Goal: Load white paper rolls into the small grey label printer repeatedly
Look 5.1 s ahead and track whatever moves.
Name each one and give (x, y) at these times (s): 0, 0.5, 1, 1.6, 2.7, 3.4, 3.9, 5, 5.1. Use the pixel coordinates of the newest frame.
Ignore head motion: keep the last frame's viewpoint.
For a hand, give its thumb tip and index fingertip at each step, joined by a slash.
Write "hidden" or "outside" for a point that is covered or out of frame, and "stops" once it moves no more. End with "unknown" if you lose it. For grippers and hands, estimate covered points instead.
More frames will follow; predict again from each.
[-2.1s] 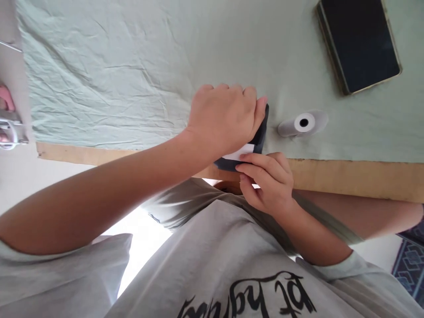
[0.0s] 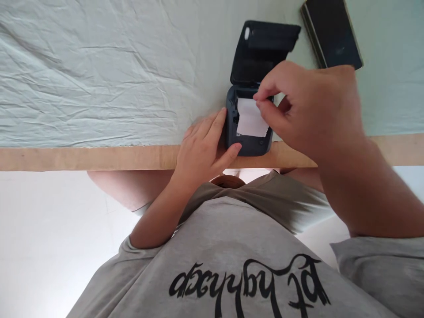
white paper roll with wide core: (252, 115) (307, 108) (360, 101) (349, 96) stops
white paper roll with narrow core: (302, 104) (302, 104) (302, 104) (302, 104) (301, 110) (294, 102) (254, 97) (252, 117) (252, 120)
left hand: (241, 145)/(230, 109) (237, 143)/(228, 110) (236, 140)/(229, 108) (236, 141)/(232, 104) (236, 140)/(225, 108) (236, 141)/(225, 110) (236, 142)/(227, 109) (242, 156)/(241, 134) (239, 157)/(240, 137)

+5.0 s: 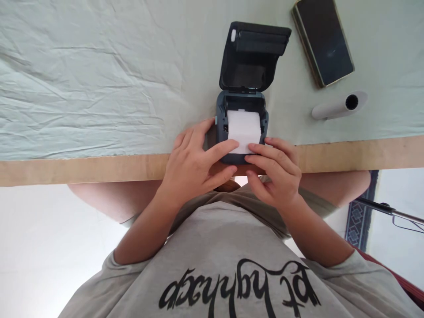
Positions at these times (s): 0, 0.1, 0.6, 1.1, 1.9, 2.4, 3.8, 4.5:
white paper roll with narrow core: (244, 128) (244, 130) (245, 143) (245, 143) (245, 143) (245, 143) (241, 127) (303, 100)
left hand: (235, 166)/(234, 143) (233, 167)/(233, 146) (228, 167)/(235, 150) (228, 161)/(233, 127) (225, 155)/(227, 113) (239, 166)/(218, 110) (241, 164)/(215, 117) (240, 163)/(215, 117)
right hand: (250, 169)/(245, 159) (257, 163)/(257, 149) (274, 131)/(296, 80) (272, 126)/(276, 100) (255, 116)/(235, 104) (268, 108)/(258, 89) (242, 123)/(240, 119) (275, 101)/(284, 102)

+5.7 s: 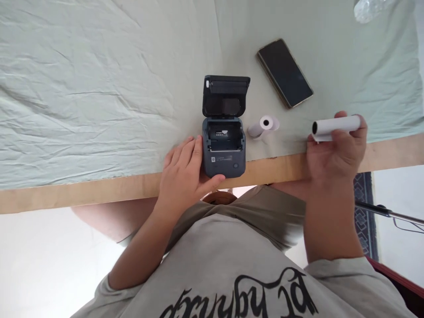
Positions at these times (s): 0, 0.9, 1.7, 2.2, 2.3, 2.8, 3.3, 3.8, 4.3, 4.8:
small grey label printer: (224, 148) (207, 149) (224, 149) (222, 148) (222, 147) (222, 150) (225, 147) stops
white paper roll with wide core: (336, 126) (217, 172) (230, 128) (222, 145) (225, 145) (226, 160) stops
left hand: (225, 175)/(203, 137) (197, 180)/(226, 158) (226, 168)/(205, 129) (217, 156)/(205, 129) (218, 155)/(205, 129) (217, 161)/(205, 130) (209, 164)/(215, 136) (217, 163)/(217, 142) (217, 163)/(218, 143) (225, 182)/(207, 138)
right hand: (326, 133)/(349, 116) (223, 177)/(221, 174) (230, 131)/(230, 129) (228, 169)/(222, 166) (230, 177)/(221, 169) (233, 120)/(230, 78) (247, 133)/(262, 162) (232, 142)/(256, 161) (233, 143)/(255, 161) (245, 146)/(255, 161)

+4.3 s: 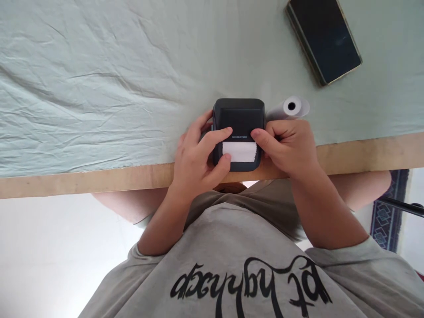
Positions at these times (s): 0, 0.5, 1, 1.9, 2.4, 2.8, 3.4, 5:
left hand: (228, 154)/(230, 131) (236, 174)/(217, 125) (245, 176)/(213, 122) (237, 168)/(212, 123) (238, 168)/(209, 120) (235, 166)/(211, 120) (238, 171)/(210, 126) (215, 169)/(214, 125)
right hand: (248, 131)/(274, 153) (262, 135)/(273, 154) (264, 140)/(268, 152) (262, 141)/(269, 156) (254, 145)/(269, 155) (255, 144)/(270, 154) (254, 140)/(269, 156) unknown

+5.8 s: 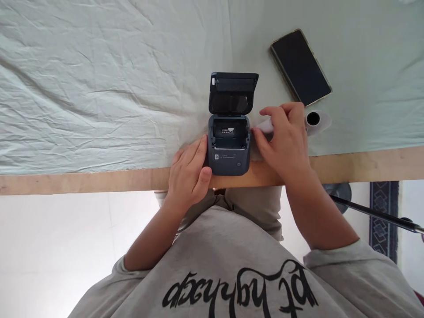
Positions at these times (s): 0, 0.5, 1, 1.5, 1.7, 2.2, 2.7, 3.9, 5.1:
white paper roll with narrow core: (266, 126) (262, 135) (254, 128) (229, 126) (224, 127) (231, 143) (229, 157) stops
left hand: (209, 168)/(209, 134) (208, 168)/(208, 134) (210, 170)/(209, 136) (208, 170)/(208, 138) (207, 170)/(207, 138) (216, 63)/(232, 18) (294, 38)/(271, 56) (209, 157)/(211, 117) (228, 176)/(213, 132)
right hand: (255, 130)/(256, 115) (253, 139)/(255, 126) (253, 136)/(258, 126) (231, 129)/(230, 130) (232, 131)/(232, 137) (240, 173)/(232, 163) (241, 186)/(236, 172) (264, 154)/(268, 155) (252, 158)/(251, 130)

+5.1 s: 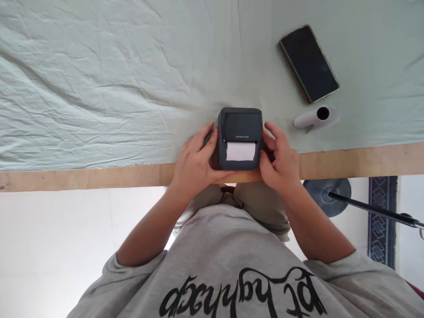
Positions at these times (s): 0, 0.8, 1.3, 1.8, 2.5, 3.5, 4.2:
white paper roll with wide core: (314, 117) (314, 117) (314, 117) (314, 117) (317, 116) (239, 123) (239, 135)
white paper roll with narrow core: (240, 151) (238, 136) (243, 128) (256, 121) (273, 113) stops
left hand: (237, 171)/(222, 127) (237, 168)/(218, 130) (215, 165)/(219, 130) (218, 162)/(221, 127) (218, 161)/(220, 126) (219, 162)/(220, 128) (213, 161)/(220, 130)
right hand: (260, 153)/(261, 125) (249, 122)/(253, 119) (252, 135)/(245, 118) unknown

